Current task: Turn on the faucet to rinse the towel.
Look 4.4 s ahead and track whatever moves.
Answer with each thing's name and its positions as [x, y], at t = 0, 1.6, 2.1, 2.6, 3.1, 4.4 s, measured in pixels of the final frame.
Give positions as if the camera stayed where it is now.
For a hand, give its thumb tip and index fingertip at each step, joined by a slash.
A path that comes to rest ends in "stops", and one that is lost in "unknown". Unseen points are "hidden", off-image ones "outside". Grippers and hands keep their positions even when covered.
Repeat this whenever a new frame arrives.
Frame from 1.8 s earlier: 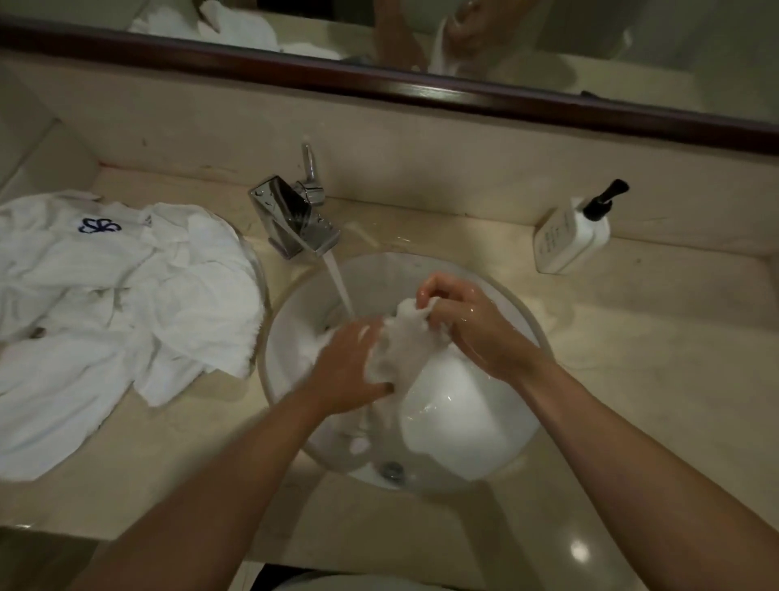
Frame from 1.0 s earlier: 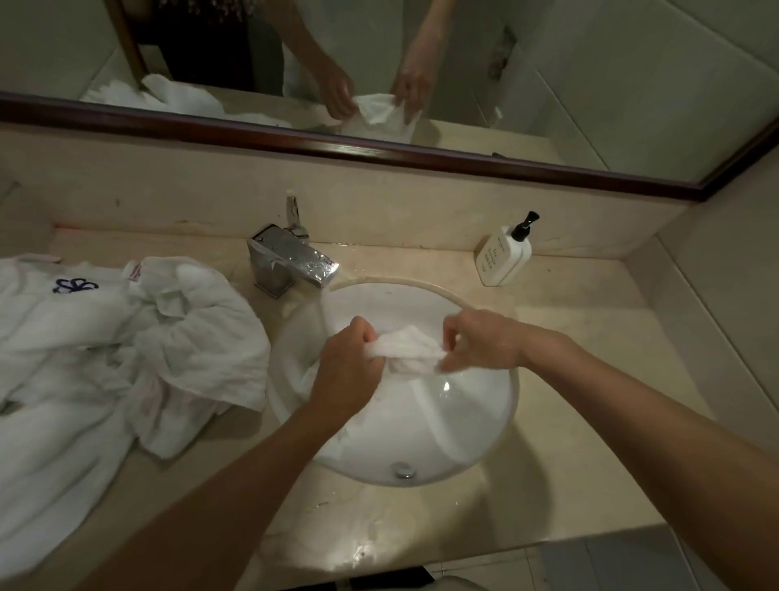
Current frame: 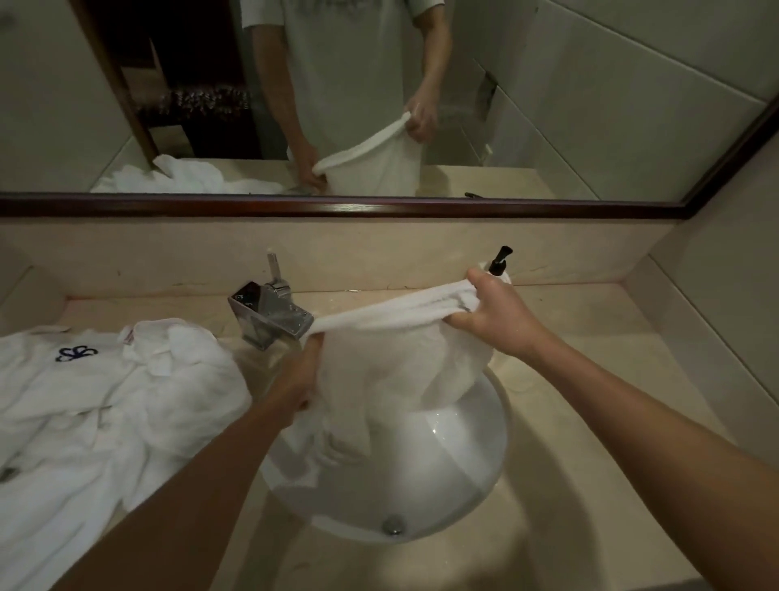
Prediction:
small white towel: [389, 359] [321, 408] [343, 378] [335, 394] [321, 398] [315, 407]
left hand: [319, 326]/[324, 349] [362, 364]/[348, 351] unknown
right hand: [447, 311]/[473, 301] [336, 416]/[359, 322] [334, 344]/[339, 322] [324, 379]/[327, 360] [301, 373]/[298, 361] [310, 410]/[316, 392]

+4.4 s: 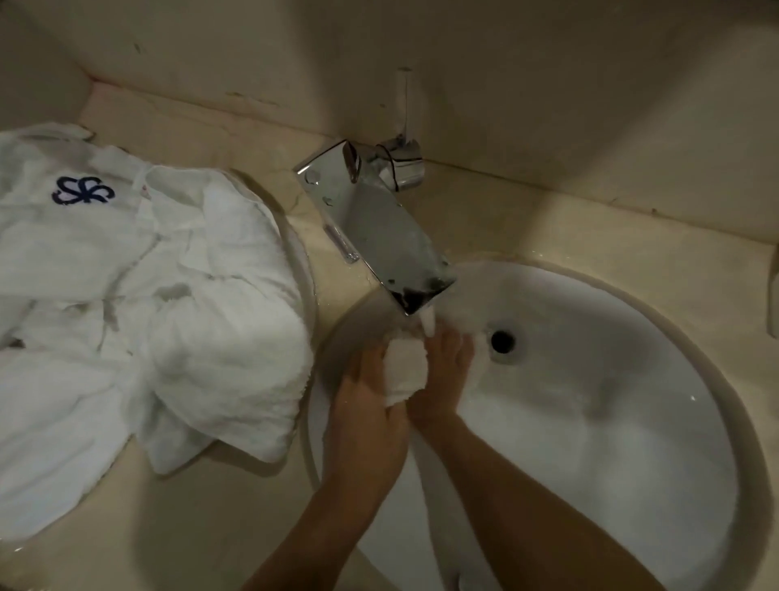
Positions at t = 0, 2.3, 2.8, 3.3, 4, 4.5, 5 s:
small white towel: [409, 366] [524, 361] [548, 363] [565, 362] [636, 473] [724, 499] [705, 468]
left hand: [397, 386]/[387, 344] [462, 321]/[435, 291] [457, 357]/[445, 330] [471, 377]/[434, 349] [617, 470]/[572, 355] [736, 515]/outside outside
right hand: [401, 355]/[415, 326] [566, 382]/[585, 345] [608, 425]/[586, 368] [643, 435]/[621, 374] [657, 509]/[640, 436] [667, 531]/[643, 448] [560, 543]/[614, 369]

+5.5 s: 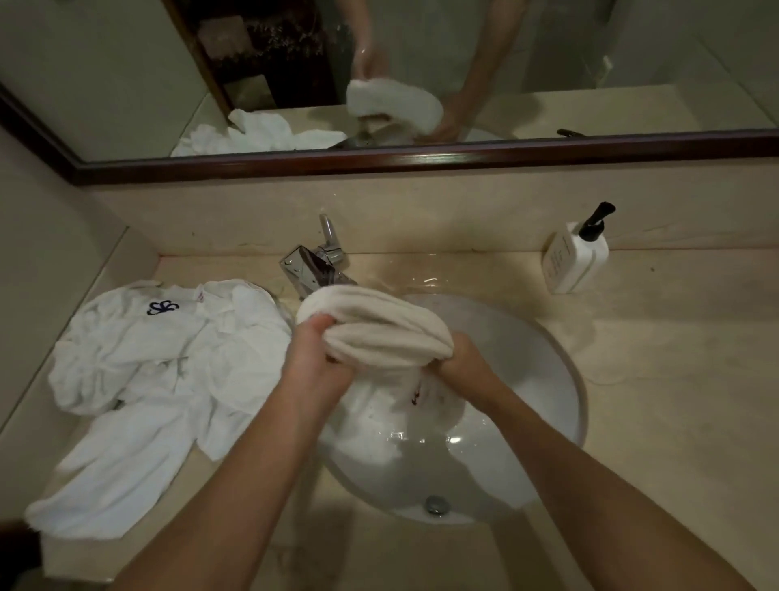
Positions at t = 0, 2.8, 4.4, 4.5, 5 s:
small white towel: [377, 331] [378, 363] [404, 375] [401, 373] [390, 352]
left hand: [343, 321]/[358, 310] [368, 347]/[383, 350] [367, 345]/[377, 362] [377, 339]/[374, 357] [374, 331]/[384, 330]
right hand: [416, 358]/[409, 341] [356, 342]/[383, 334] [419, 364]/[414, 370] [419, 353]/[410, 360] [373, 322]/[385, 321]

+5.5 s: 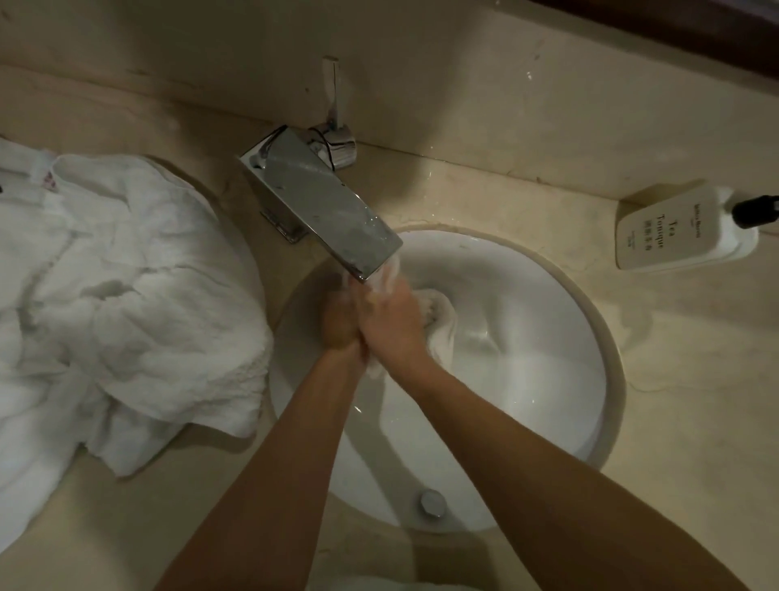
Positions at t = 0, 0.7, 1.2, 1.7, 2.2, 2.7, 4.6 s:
small white towel: [408, 319] [402, 346] [388, 327] [419, 331] [376, 343] [378, 325] [384, 349]
left hand: [349, 278]/[373, 284] [391, 385]/[368, 352] [392, 342]/[377, 279] [388, 351]/[359, 328] [360, 357]/[353, 326] [365, 314]/[346, 303] [380, 280]/[384, 284]
right hand: [364, 276]/[370, 275] [436, 329]/[426, 311] [367, 376]/[374, 298] [466, 351]/[457, 314] [382, 351]/[388, 332] [376, 286]/[381, 299] [395, 261]/[388, 282]

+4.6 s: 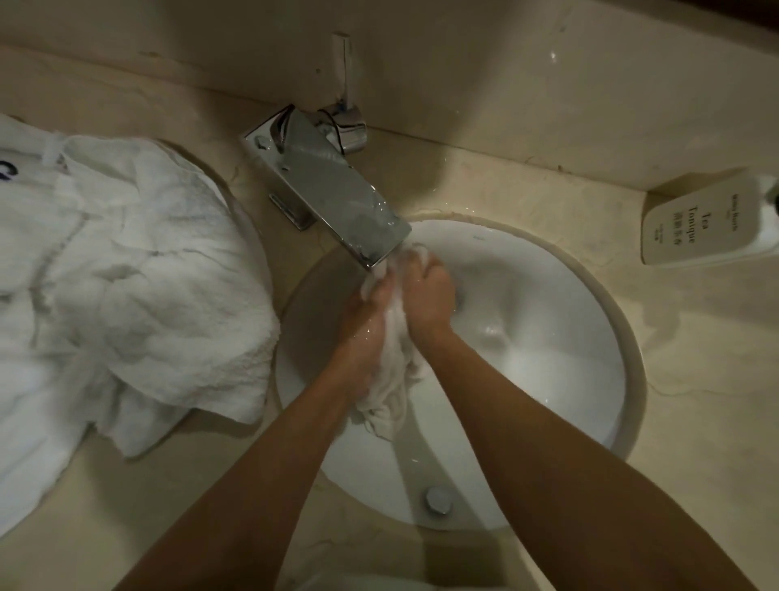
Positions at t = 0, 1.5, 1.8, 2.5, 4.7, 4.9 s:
small white towel: [392, 341] [427, 346] [426, 313] [470, 310] [359, 321] [358, 328]
left hand: [390, 270]/[394, 275] [425, 326]/[421, 295] [382, 292]/[374, 278] [405, 326]/[402, 318] [377, 351]/[364, 340] [363, 344]/[358, 336]
right hand: [406, 252]/[398, 274] [428, 361]/[432, 320] [457, 352]/[467, 308] [491, 356]/[498, 296] unknown

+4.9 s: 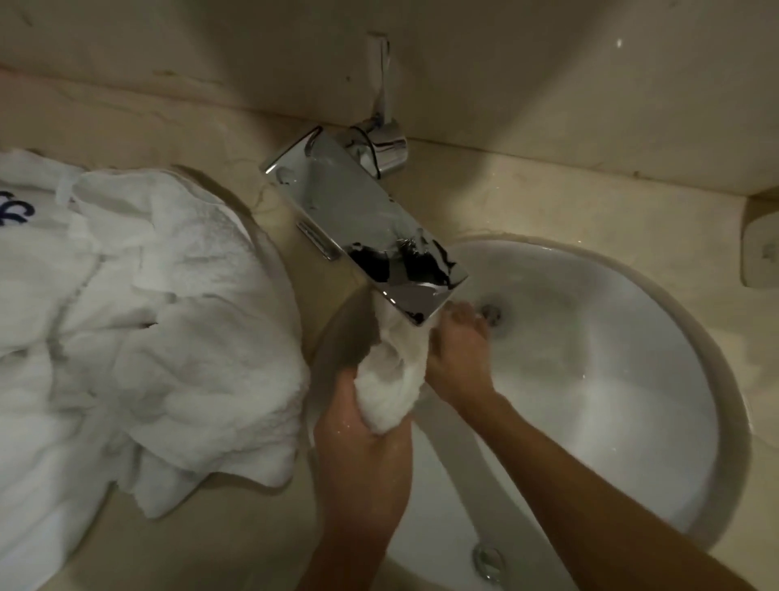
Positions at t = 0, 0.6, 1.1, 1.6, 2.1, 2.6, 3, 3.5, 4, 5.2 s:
small white towel: [396, 363] [396, 341] [402, 344] [419, 333] [418, 353] [424, 341] [459, 365] [503, 427] [454, 350] outside
left hand: [403, 390]/[399, 384] [401, 358]/[381, 328] [397, 371]/[389, 333] [401, 337]/[390, 314] [400, 305]/[406, 328] [410, 309]/[409, 319] [447, 398]/[449, 303] [494, 457]/[489, 380] [472, 332]/[416, 299] unknown
right hand: [422, 332]/[430, 329] [433, 302]/[428, 324] [398, 331]/[396, 345] [410, 349]/[411, 360] [429, 324]/[421, 360] [427, 330]/[430, 363] [492, 361]/[503, 334] [504, 436]/[515, 397] [458, 326]/[467, 285] outside/[684, 413]

